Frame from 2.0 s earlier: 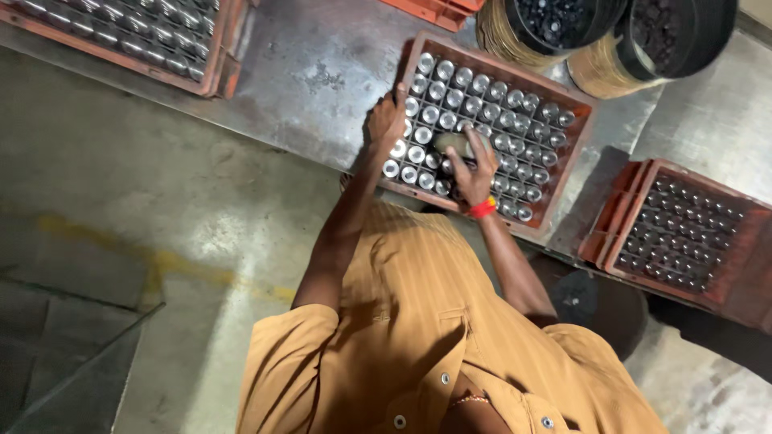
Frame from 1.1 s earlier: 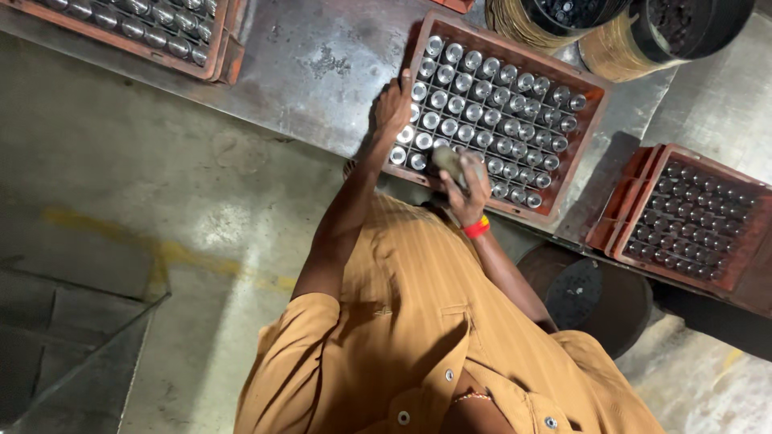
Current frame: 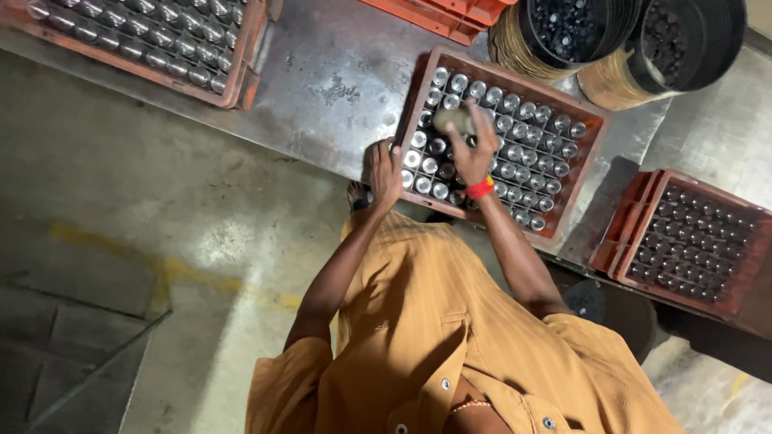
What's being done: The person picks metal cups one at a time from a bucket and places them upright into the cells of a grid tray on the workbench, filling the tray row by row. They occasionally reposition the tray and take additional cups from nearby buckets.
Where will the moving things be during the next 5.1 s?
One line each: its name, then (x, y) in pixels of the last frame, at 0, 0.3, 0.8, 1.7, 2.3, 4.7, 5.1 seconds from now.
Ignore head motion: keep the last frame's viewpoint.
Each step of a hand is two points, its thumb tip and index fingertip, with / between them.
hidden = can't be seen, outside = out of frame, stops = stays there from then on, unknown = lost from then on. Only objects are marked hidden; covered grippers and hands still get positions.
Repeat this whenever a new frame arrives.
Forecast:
red-brown grid tray of metal cups: (499, 146) (502, 146) (499, 144) (498, 150) (479, 163) (474, 156) (473, 152)
whitish plastic cylinder tool: (455, 121) (464, 100) (455, 72) (480, 81) (486, 215) (549, 50) (532, 47)
left hand: (397, 147)/(392, 137) (400, 148)/(394, 139) (403, 150)/(396, 139) (399, 157)/(394, 145) (402, 150)/(383, 139) (381, 113)/(366, 115) (375, 114)/(362, 119)
right hand: (444, 124)/(461, 101) (454, 103)/(473, 79) (443, 69)/(460, 41) (463, 78)/(478, 54) (474, 219)/(492, 204) (537, 51)/(523, 28) (546, 112)/(551, 100)

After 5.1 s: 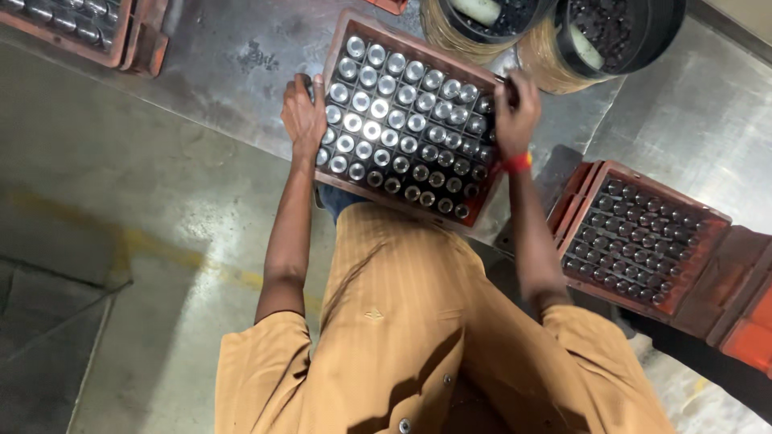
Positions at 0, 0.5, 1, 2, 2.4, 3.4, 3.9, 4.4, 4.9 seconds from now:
shiny metal cup: hidden hidden (432, 79) (439, 98) (448, 87) stops
shiny metal cup: hidden hidden (466, 94) (466, 119) (465, 93) stops
shiny metal cup: hidden hidden hidden (480, 104) (480, 104) (480, 104) (479, 99) (461, 113) (478, 102)
shiny metal cup: hidden hidden hidden (498, 113) (498, 113) (498, 113) (497, 111) (496, 140) (496, 110)
left hand: (319, 77)/(309, 82) (312, 80)/(299, 77) (440, 96)/(436, 71) (440, 102)/(439, 78) (429, 116)/(430, 96) (425, 125)/(442, 106) (488, 99)/(479, 83) (473, 87)/(473, 89) (463, 123)/(469, 108)
right hand: (500, 84)/(507, 71) (476, 147)/(483, 135) (461, 95)/(473, 80) (456, 121)/(470, 109) (451, 127)/(459, 115) (452, 136)/(457, 120) (482, 101)/(512, 86) (512, 120)/(509, 114) (483, 137)/(498, 118)

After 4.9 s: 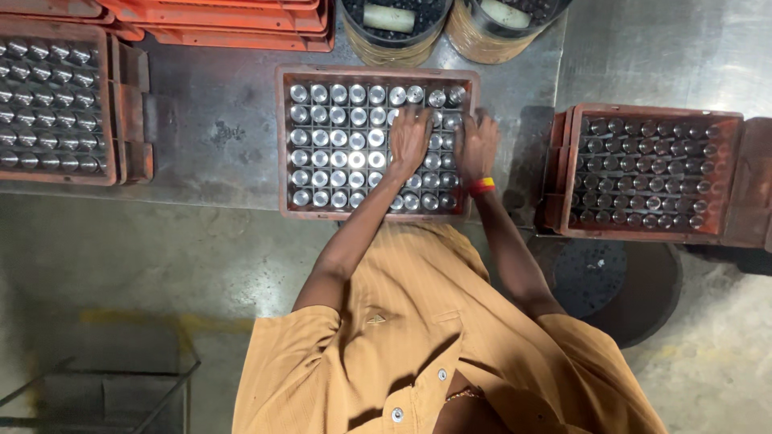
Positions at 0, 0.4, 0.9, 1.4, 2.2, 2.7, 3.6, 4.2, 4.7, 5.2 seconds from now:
left hand: (432, 120)/(432, 105) (443, 118)/(429, 109) (423, 140)/(433, 117) (439, 148)/(431, 136) (415, 166)/(434, 144) (431, 163)/(427, 156) (417, 184)/(430, 160) (431, 183)/(424, 172) (426, 196)/(427, 178) (422, 199)/(426, 194)
right hand: (455, 126)/(463, 104) (460, 119)/(467, 110) (450, 143)/(461, 123) (447, 143)/(459, 123) (453, 164)/(453, 144) (446, 164)/(461, 143) (451, 180)/(452, 160) (456, 186)/(460, 170) (448, 198)/(453, 179) (452, 199)/(444, 191)

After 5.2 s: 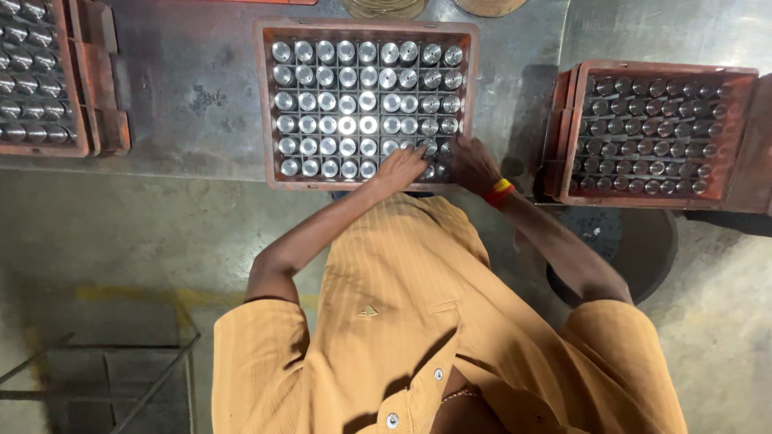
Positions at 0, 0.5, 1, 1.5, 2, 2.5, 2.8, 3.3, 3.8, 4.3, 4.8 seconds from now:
shiny metal cup: hidden (414, 152) (428, 170) (428, 170) hidden hidden hidden hidden hidden hidden hidden
shiny metal cup: hidden (468, 155) (448, 170) hidden hidden hidden hidden hidden hidden hidden hidden
shiny metal cup: hidden hidden hidden hidden hidden (414, 128) (448, 123) (413, 129) hidden hidden hidden
left hand: (418, 168)/(423, 163) (429, 151)/(422, 138) (407, 165)/(419, 154) (402, 104)/(389, 91) (390, 123)/(393, 101) (402, 126)/(396, 113) (382, 108)/(389, 107) (384, 152)/(389, 136) (400, 155)/(388, 138) stops
right hand: (449, 168)/(442, 159) (476, 147)/(472, 142) (452, 170)/(443, 159) (415, 107)/(417, 98) (418, 123)/(425, 108) (411, 129)/(413, 122) (462, 113)/(450, 107) (429, 158)/(423, 137) (407, 155)/(409, 144) stops

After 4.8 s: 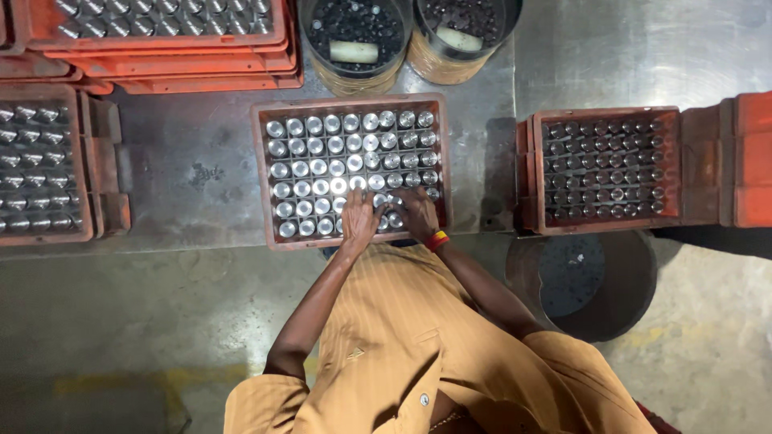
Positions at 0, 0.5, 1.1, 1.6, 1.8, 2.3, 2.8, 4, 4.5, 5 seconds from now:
right hand: (392, 205)/(392, 194) (391, 205)/(393, 193) (390, 204)/(394, 191) (390, 204)/(393, 192) (389, 205)/(392, 192) (392, 204)/(392, 195) (408, 198)/(409, 190) (406, 222)/(403, 214) (409, 213)/(414, 197) (409, 224)/(414, 201)

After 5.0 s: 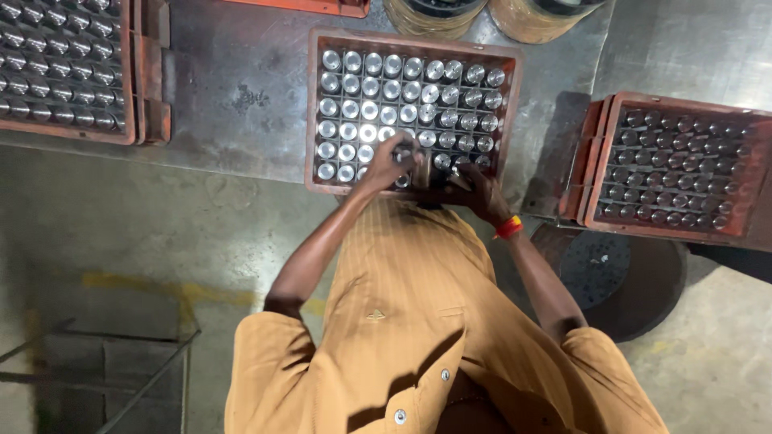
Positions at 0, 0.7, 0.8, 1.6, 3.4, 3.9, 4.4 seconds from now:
left hand: (421, 154)/(421, 141) (391, 156)/(395, 145) (350, 128)/(342, 111) (318, 93)/(301, 99) unknown
right hand: (448, 190)/(458, 167) (451, 171)/(449, 162) (460, 163)/(461, 153) (475, 147)/(479, 140) (478, 144)/(483, 133) (481, 145)/(486, 134) (490, 144)/(492, 135)

